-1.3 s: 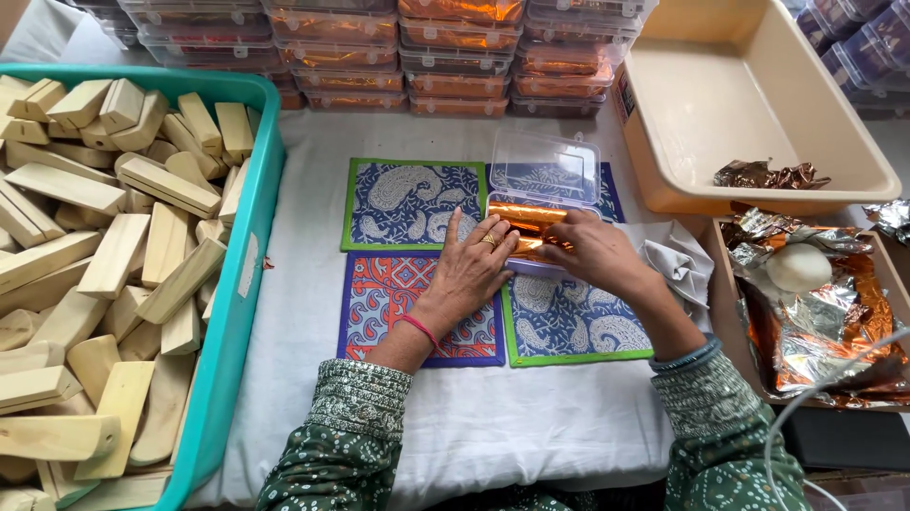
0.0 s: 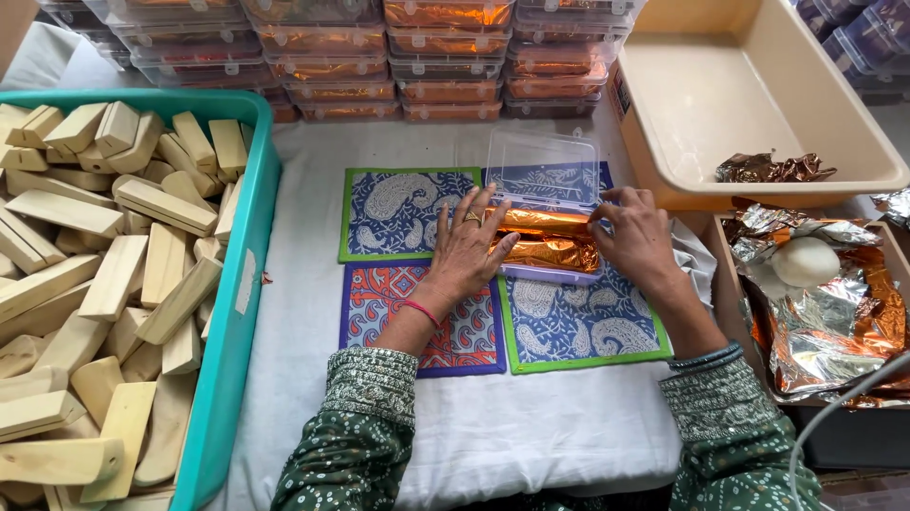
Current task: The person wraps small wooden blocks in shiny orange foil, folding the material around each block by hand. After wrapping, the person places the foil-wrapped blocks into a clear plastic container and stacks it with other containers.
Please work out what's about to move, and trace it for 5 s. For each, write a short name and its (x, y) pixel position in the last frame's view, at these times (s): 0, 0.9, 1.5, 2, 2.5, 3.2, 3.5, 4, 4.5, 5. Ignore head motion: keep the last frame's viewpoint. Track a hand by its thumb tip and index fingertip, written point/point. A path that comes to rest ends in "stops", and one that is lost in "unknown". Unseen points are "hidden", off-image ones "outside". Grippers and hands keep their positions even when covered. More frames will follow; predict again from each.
clear plastic container with hinged lid: (543, 238) (466, 241) (460, 240) (465, 240) (458, 242) (461, 243) (460, 242) (458, 244) (462, 242) (458, 222)
orange foil-wrapped block: (543, 223) (460, 226) (454, 224) (458, 222) (452, 229) (458, 229) (456, 228) (455, 230) (459, 228) (453, 206)
left hand: (512, 237)/(504, 202) (414, 246)/(405, 225) (461, 262)/(445, 228) (465, 264)/(448, 232) (376, 225)/(385, 201) (435, 293)/(425, 250) (433, 296)/(424, 250) (426, 292)/(425, 251) (404, 263)/(395, 257) (395, 245)/(391, 226)
right hand: (590, 230)/(594, 220) (517, 217)/(523, 212) (504, 226)/(505, 219) (516, 148)/(520, 139) (523, 216)/(513, 218) (512, 241)/(510, 233) (511, 243)/(509, 231) (527, 227)/(526, 214) (522, 233)/(521, 227) (522, 227)/(517, 200)

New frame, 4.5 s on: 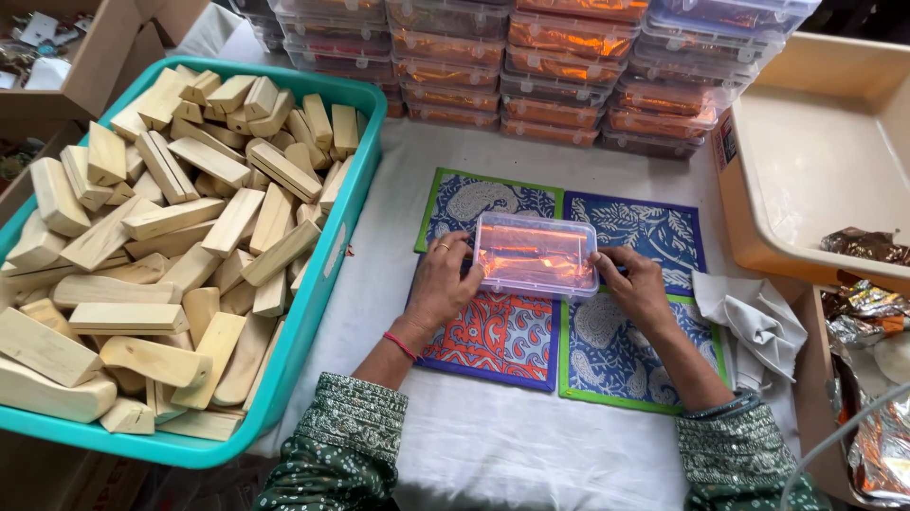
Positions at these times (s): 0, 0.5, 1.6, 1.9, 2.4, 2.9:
clear plastic container with hinged lid: (535, 255) (536, 235) (675, 109) outside outside outside
orange foil-wrapped block: (535, 241) (535, 219) hidden hidden hidden hidden
left hand: (477, 263)/(470, 256) (475, 244)/(473, 227) (480, 252)/(494, 248) (487, 270)/(499, 266) (495, 277)/(504, 273) (498, 279)/(505, 278)
right hand: (596, 258)/(595, 252) (598, 251)/(597, 225) (770, 139)/(755, 129) outside outside outside

